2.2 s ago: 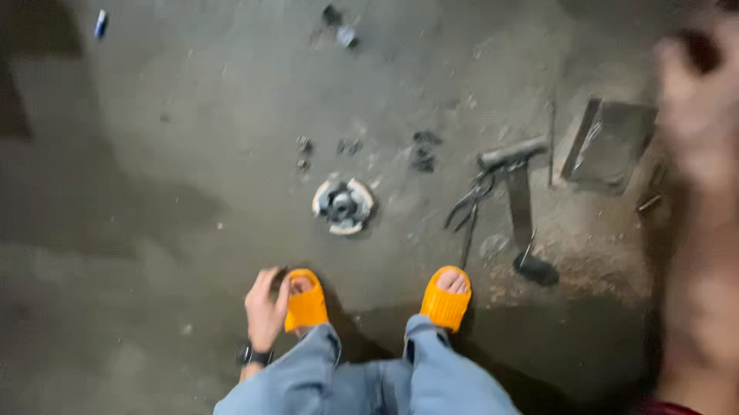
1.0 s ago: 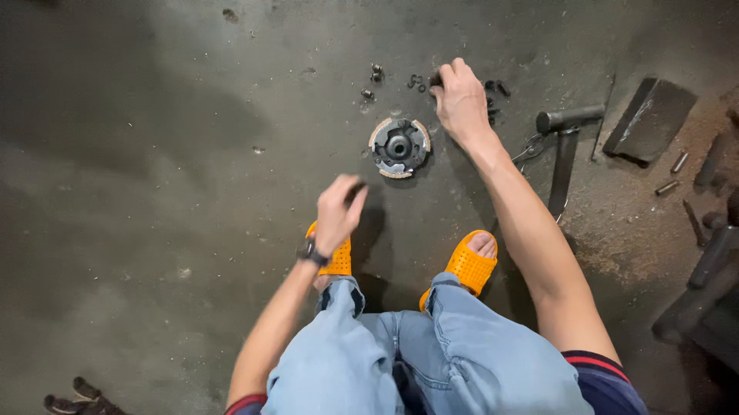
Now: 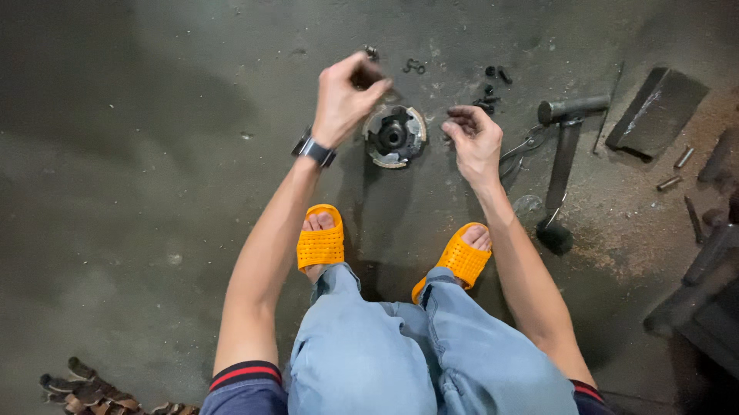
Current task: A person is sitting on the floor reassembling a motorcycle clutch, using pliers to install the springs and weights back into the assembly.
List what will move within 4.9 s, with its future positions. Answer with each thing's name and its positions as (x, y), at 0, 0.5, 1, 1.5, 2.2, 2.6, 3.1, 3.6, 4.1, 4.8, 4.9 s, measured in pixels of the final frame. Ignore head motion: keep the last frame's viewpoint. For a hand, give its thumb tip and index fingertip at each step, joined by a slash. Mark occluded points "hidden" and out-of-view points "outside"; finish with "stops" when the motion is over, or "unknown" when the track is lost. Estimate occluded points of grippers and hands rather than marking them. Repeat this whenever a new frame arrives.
left hand: (388, 80)/(379, 84) (341, 166)/(347, 164) (363, 178)/(363, 176) (367, 196)/(368, 202) (358, 201)/(360, 207) (361, 207)/(364, 212) (355, 159)/(357, 155) (365, 149)/(365, 146) stops
right hand: (446, 124)/(450, 114) (395, 111)/(399, 106) (392, 108)/(396, 109) (370, 202)/(366, 197) (371, 152)/(375, 151) (369, 149)/(375, 152) (376, 156)/(374, 146) (380, 146)/(377, 140) stops

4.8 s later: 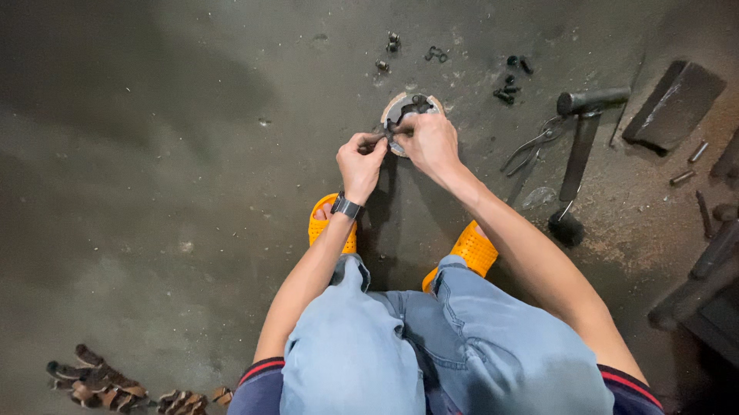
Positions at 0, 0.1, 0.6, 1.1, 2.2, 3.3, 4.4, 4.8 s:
left hand: (384, 141)/(382, 138) (383, 141)/(381, 137) (383, 141)/(382, 138) (382, 139)/(381, 137) (390, 139)/(385, 137) (374, 117)/(367, 115) (424, 50)/(426, 55) (431, 57)/(429, 51)
right hand: (401, 136)/(396, 131) (400, 135)/(395, 134) (400, 141)/(392, 129) (396, 137)/(391, 132) (442, 63)/(453, 51) (435, 142)/(437, 138) (496, 200)/(499, 193) (543, 125)/(567, 134)

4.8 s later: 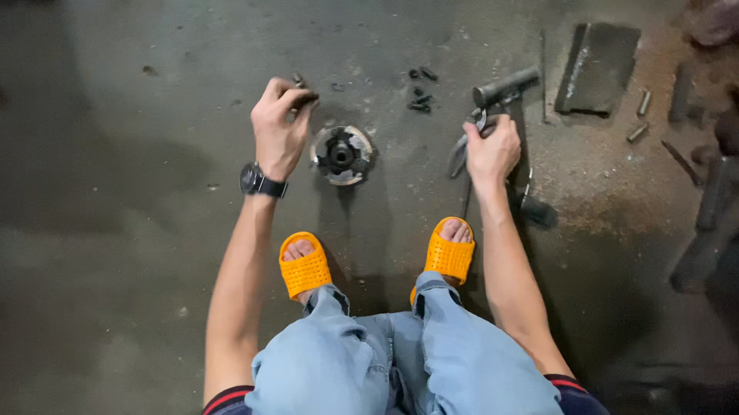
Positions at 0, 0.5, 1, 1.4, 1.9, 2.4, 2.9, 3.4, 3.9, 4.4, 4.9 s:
metal pliers: (470, 136) (419, 155) (348, 165) (350, 165) (353, 164) (379, 177) (379, 199) (386, 194) (396, 220) (367, 181) (360, 153)
small metal retaining clip: (312, 100) (316, 156) (317, 156) (321, 157) (324, 159) (329, 249) (344, 213) (339, 187) (330, 130) hidden hidden
left hand: (317, 101)/(313, 96) (316, 160)/(313, 157) (318, 158)/(314, 158) (322, 160)/(320, 160) (324, 162)/(321, 165) (332, 254)/(330, 264) (337, 212)/(340, 215) (341, 188)/(333, 188) (329, 126)/(329, 130) (334, 144)/(329, 133) (331, 140)/(327, 130)
right hand: (467, 124)/(491, 126) (411, 152)/(407, 161) (345, 177)/(358, 190) (347, 180)/(365, 187) (356, 175)/(366, 193) (373, 178)/(375, 208) (354, 216)/(352, 213) (367, 214)/(374, 218) (386, 227)/(384, 240) (361, 186)/(363, 184) (342, 139)/(352, 149)

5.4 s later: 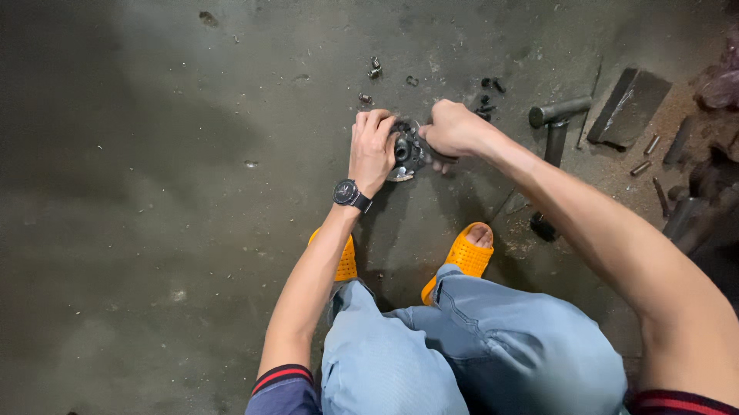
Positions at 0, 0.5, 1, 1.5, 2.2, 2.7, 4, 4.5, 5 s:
round three-shoe clutch assembly: (403, 150) (403, 149) (404, 155) (399, 155) (410, 158) (410, 158) (407, 158) (417, 155) (417, 155)
metal pliers: (430, 144) (424, 142) (424, 147) (414, 114) (517, 186) (455, 156) (442, 175) (484, 135) (471, 156)
small metal retaining clip: (412, 81) (412, 81) (412, 81) (412, 81) (428, 105) (443, 128) (405, 142) (395, 187) (408, 132)
left hand: (397, 133)/(397, 124) (398, 133)/(398, 123) (396, 139)/(398, 125) (402, 183)/(377, 139) (401, 74)/(401, 77) (440, 131)/(440, 125) (393, 145)/(401, 145) (392, 189)/(392, 185) (404, 137)/(398, 135)
right hand: (416, 134)/(426, 158) (416, 135)/(431, 153) (424, 133)/(441, 145) (416, 121)/(422, 130) (495, 191)/(485, 190) (464, 168)/(452, 181) (434, 184)/(425, 192) (477, 145)/(465, 147) (470, 165)/(460, 173)

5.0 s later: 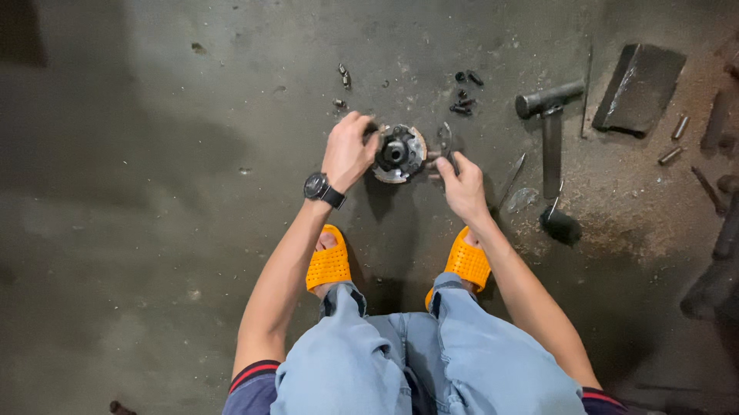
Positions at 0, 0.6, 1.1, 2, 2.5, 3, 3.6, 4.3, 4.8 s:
metal pliers: (447, 149) (462, 171) (423, 144) (415, 144) (412, 139) (410, 139) (410, 98) (528, 144) (459, 172)
small metal retaining clip: (379, 129) (397, 119) hidden hidden hidden hidden hidden hidden hidden
small metal retaining clip: (386, 83) (386, 83) (386, 83) (386, 83) (386, 83) (386, 83) (386, 83) (385, 85) (398, 108)
left hand: (378, 135)/(372, 133) (396, 125)/(390, 122) (391, 135)/(389, 124) (393, 133)/(389, 123) (392, 133)/(391, 125) (390, 133)/(389, 126) (399, 183)/(369, 133) (374, 102)/(381, 90) (400, 112)/(394, 111)
right hand: (445, 158)/(438, 167) (450, 178)/(443, 187) (416, 143)/(420, 155) (400, 134)/(412, 158) (402, 131)/(417, 157) (404, 131)/(420, 155) (415, 97)/(422, 118) (490, 140)/(488, 133) (455, 180)/(445, 194)

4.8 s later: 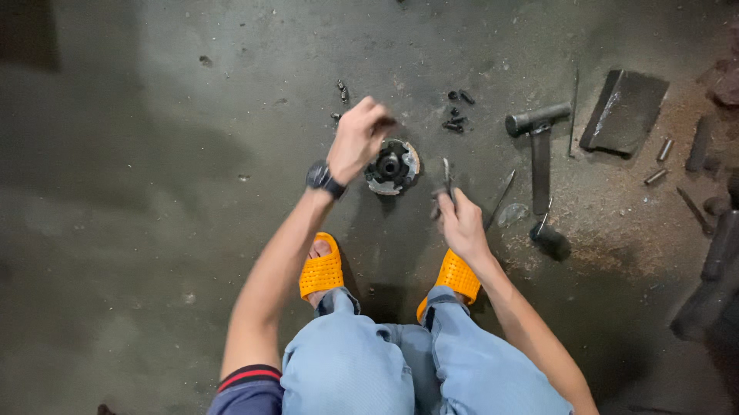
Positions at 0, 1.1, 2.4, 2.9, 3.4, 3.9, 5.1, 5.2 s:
metal pliers: (448, 184) (395, 174) (467, 205) (446, 217) (437, 210) (423, 174) (419, 164) (420, 164)
small metal retaining clip: (391, 122) (379, 164) (393, 137) (405, 141) (408, 142) hidden hidden hidden
left hand: (393, 125)/(387, 125) (381, 165)/(377, 166) (391, 135)/(387, 134) (406, 147)/(398, 146) (406, 148)/(403, 147) (396, 151)/(403, 143) stops
right hand: (444, 192)/(435, 205) (395, 181)/(401, 202) (448, 209)/(456, 209) (428, 224)/(437, 221) (428, 217)/(425, 227) (416, 160)/(420, 164) (421, 155)/(426, 175) (420, 154)/(428, 174)

